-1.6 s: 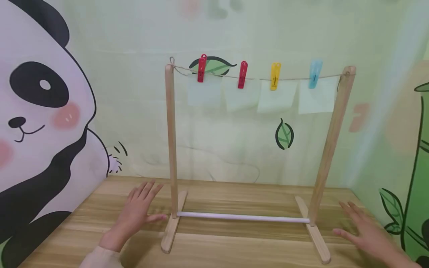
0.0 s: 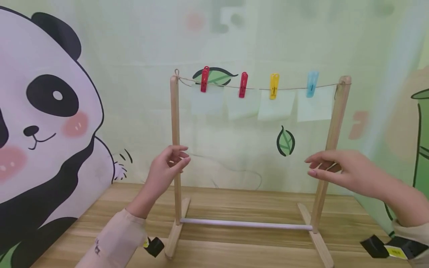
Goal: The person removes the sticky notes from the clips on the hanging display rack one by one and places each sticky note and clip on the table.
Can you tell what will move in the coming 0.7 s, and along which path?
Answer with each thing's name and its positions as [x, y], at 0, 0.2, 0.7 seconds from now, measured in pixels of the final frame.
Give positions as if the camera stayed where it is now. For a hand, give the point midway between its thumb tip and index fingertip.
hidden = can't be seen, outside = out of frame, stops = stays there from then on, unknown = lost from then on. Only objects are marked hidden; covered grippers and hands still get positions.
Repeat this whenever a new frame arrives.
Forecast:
left hand: [189, 152] [192, 146] [200, 131]
right hand: [297, 166] [286, 157] [249, 120]

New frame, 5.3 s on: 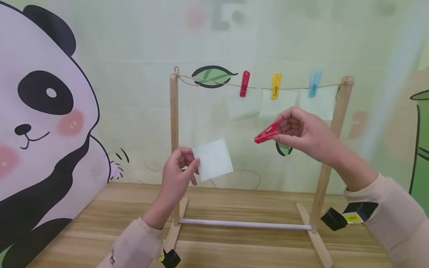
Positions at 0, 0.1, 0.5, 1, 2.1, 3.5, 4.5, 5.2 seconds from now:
red clothespin: [267, 133] [270, 144] [280, 178] [284, 217] [295, 246] [293, 254] stops
pale green sticky note: [214, 159] [214, 166] [212, 190] [211, 220] [203, 247] [204, 253] stops
left hand: [197, 156] [197, 161] [198, 181] [199, 207] [194, 231] [192, 234] [193, 211] [207, 174]
right hand: [267, 132] [269, 142] [277, 176] [281, 211] [290, 239] [289, 249] [296, 216] [290, 152]

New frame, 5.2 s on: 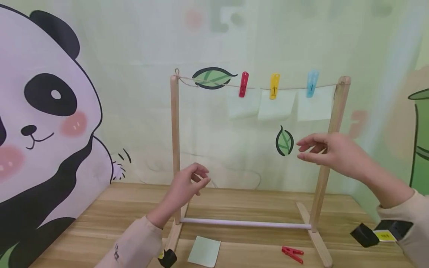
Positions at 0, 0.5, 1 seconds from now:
left hand: [207, 174] [214, 150] [219, 135]
right hand: [289, 151] [273, 113] [255, 80]

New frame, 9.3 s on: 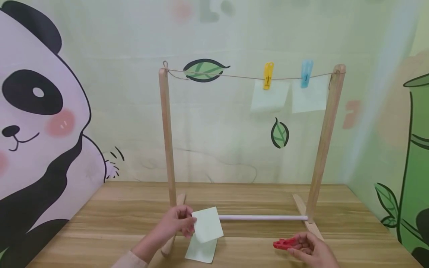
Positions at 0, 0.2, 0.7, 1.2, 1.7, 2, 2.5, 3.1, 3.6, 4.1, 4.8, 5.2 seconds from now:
pale green sticky note: [207, 225] [204, 229] [200, 235] stops
left hand: [195, 213] [194, 217] [190, 222] [189, 223] [189, 223] [189, 223] [190, 222] [192, 220] [195, 216] [201, 209] [209, 186] [214, 169]
right hand: [282, 234] [282, 236] [284, 237] [284, 242] [283, 245] [282, 245] [282, 243] [283, 239] [287, 232] [291, 214] [292, 169] [295, 150]

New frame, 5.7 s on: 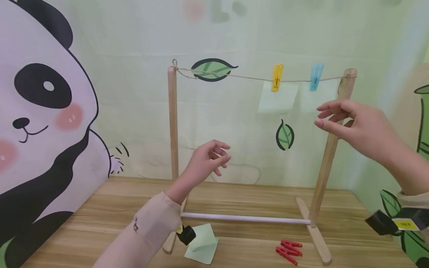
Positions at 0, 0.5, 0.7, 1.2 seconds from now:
left hand: [227, 151] [237, 134] [242, 129] unknown
right hand: [306, 120] [292, 86] [285, 77] unknown

